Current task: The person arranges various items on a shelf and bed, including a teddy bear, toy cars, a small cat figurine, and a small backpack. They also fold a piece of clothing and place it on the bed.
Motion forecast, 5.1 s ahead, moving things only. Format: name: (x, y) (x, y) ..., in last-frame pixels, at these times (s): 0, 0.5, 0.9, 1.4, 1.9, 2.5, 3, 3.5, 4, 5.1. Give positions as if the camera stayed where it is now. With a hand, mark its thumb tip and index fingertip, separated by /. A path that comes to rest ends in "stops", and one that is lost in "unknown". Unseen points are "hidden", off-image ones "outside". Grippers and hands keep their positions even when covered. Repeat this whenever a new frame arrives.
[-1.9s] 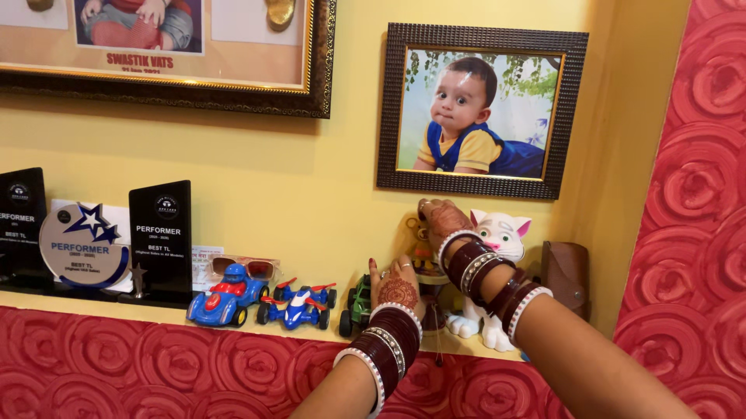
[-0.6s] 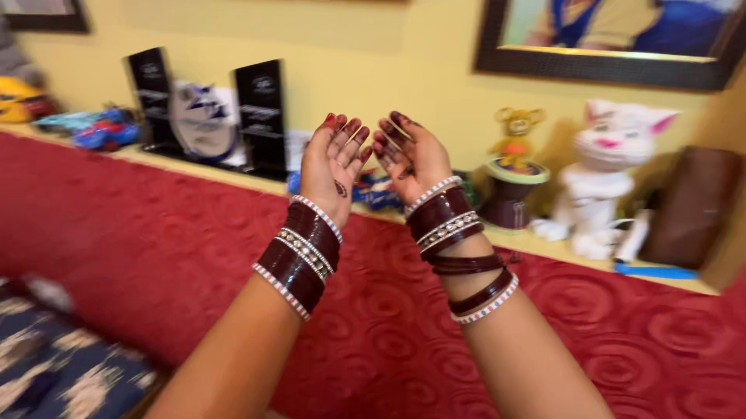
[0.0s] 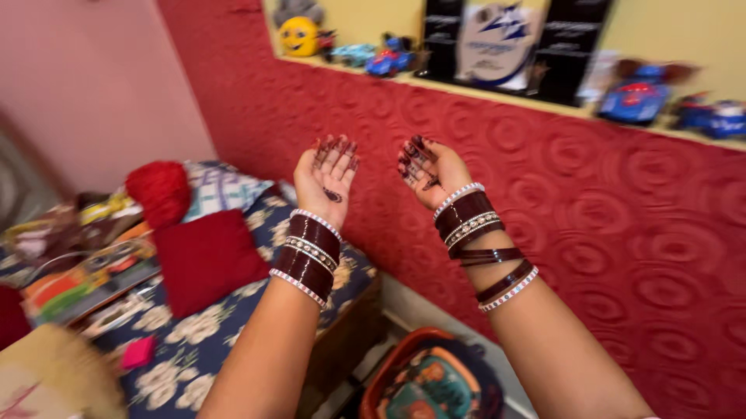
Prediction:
dark blue toy car: (299, 249) (299, 249) (299, 249) (299, 249) (307, 261) (305, 185) (299, 63) (352, 1) (388, 27) (290, 15)
left hand: (312, 149)/(327, 141) (186, 207)/(199, 202) (212, 206)/(222, 204) (270, 225)/(277, 227) (305, 257)/(304, 260) (310, 189)/(314, 191) (307, 75)/(313, 80) (317, 63)/(323, 65) (357, 43)/(365, 43) (299, 63)/(302, 61)
right hand: (427, 142)/(418, 141) (295, 177)/(288, 178) (278, 184)/(272, 185) (312, 235)/(308, 236) (315, 264)/(316, 264) (302, 202)/(310, 181) (300, 70)/(295, 51) (359, 14)/outside (400, 36)/(396, 13) (310, 28)/(303, 12)

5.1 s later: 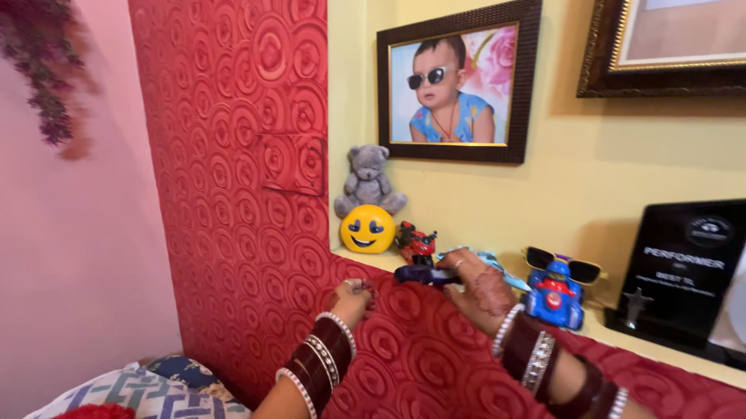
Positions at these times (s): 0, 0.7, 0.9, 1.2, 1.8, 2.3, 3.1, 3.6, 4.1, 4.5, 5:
dark blue toy car: (425, 276) (382, 265) (390, 266) (394, 268) (396, 269) (391, 265) (400, 265) (402, 265) (400, 264) (402, 264) (388, 264)
light blue toy airplane: (495, 268) (495, 268) (495, 268) (495, 268) (495, 268) (475, 272) (470, 273) hidden hidden hidden (484, 273)
left hand: (368, 292)/(370, 285) (387, 282)/(376, 264) (395, 282)/(380, 261) (402, 284)/(380, 259) (405, 286)/(382, 260) (402, 285)/(372, 259) (408, 281)/(384, 261) (410, 279)/(394, 259) (411, 281)/(392, 256) (412, 284)/(385, 251) (338, 284)/(345, 284)
right hand: (446, 288)/(441, 265) (398, 283)/(390, 268) (420, 248)/(418, 221) (416, 260)/(411, 237) (429, 264)/(425, 241) (457, 276)/(463, 247) (466, 293)/(466, 261) (428, 266)/(420, 239) (432, 268)/(423, 239) (429, 272)/(427, 232) (421, 249)/(409, 238)

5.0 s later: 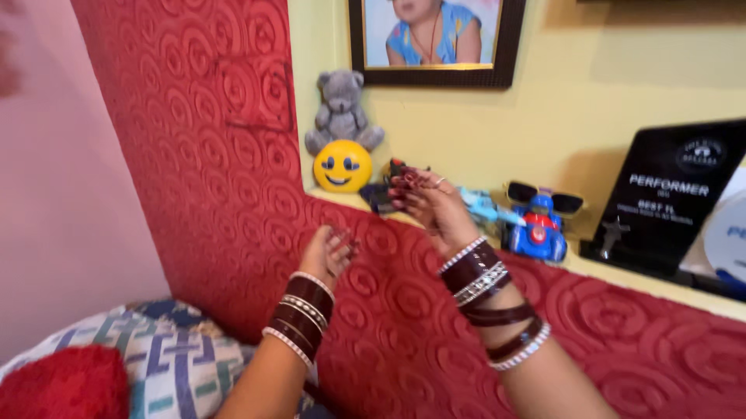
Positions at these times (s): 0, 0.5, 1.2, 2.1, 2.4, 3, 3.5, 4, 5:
left hand: (329, 225)/(337, 226) (223, 366)/(238, 360) outside outside outside outside unknown
right hand: (419, 184)/(405, 173) (315, 316)/(305, 319) outside outside outside outside unknown

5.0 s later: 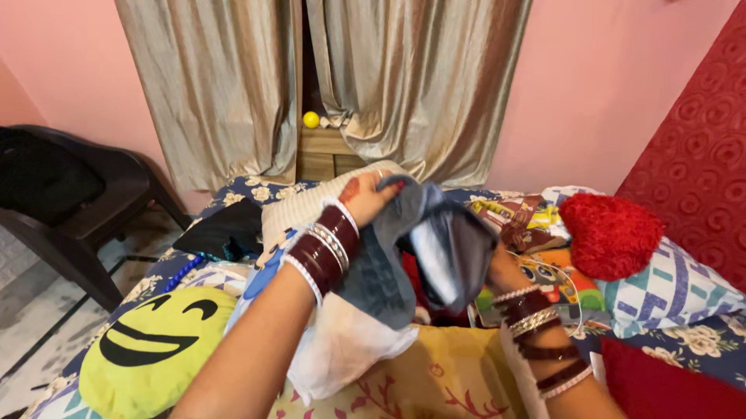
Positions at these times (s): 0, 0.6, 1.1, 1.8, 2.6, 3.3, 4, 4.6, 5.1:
grey quilted cushion cover: (420, 250) (503, 256) (424, 224) (444, 217) (491, 224) (380, 211) (349, 288) (351, 304) (344, 276)
left hand: (397, 190)/(396, 182) (409, 207)/(406, 200) (387, 132)/(374, 136) (409, 218)/(373, 200) (492, 214)/(521, 228) (333, 201)/(326, 182) (341, 339)/(343, 324) (340, 347)/(346, 332) (447, 310)/(452, 307)
right hand: (468, 243)/(461, 226) (488, 188)/(474, 173) (492, 176)/(490, 151) (452, 118)/(439, 107) (484, 116)/(486, 104) (448, 181)/(441, 175) (429, 265)/(421, 272) (433, 292)/(439, 274) (482, 352)/(478, 341)

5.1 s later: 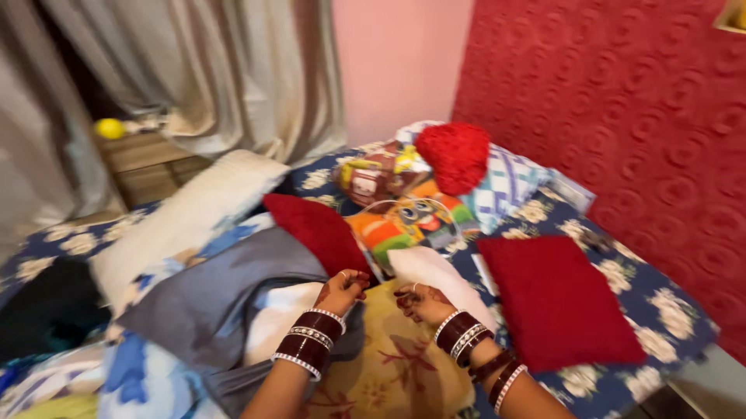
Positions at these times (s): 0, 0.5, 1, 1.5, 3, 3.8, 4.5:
white charging cable: (408, 203) (408, 203) (408, 203) (408, 203) (532, 186) (505, 145) (611, 244)
left hand: (362, 282)/(364, 276) (451, 254)/(441, 242) (445, 252)/(431, 245) (433, 267)/(421, 262) (547, 177)/(548, 184) (546, 136)/(546, 154) (627, 231)/(609, 257)
right hand: (405, 302)/(398, 295) (478, 279)/(471, 280) (475, 248)/(473, 247) (450, 229)/(456, 224) (551, 165)/(543, 156) (525, 220)/(510, 218) (645, 244)/(635, 236)

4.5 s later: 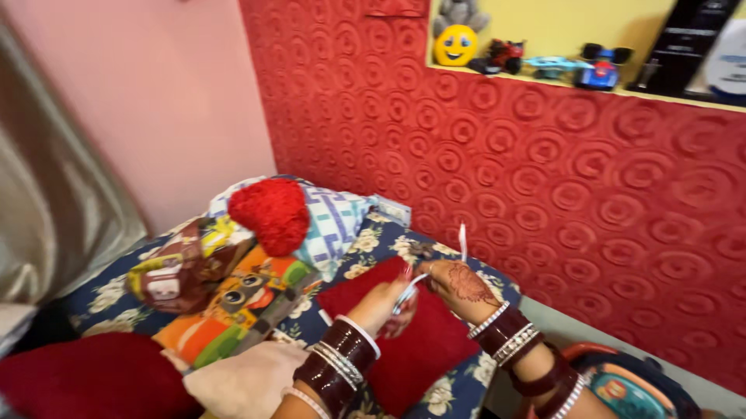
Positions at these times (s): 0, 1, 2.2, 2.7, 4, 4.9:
white charging cable: (408, 291) outside outside outside outside outside
left hand: (413, 276)/(408, 305) outside outside outside outside outside
right hand: (431, 282)/(422, 277) outside outside outside outside outside

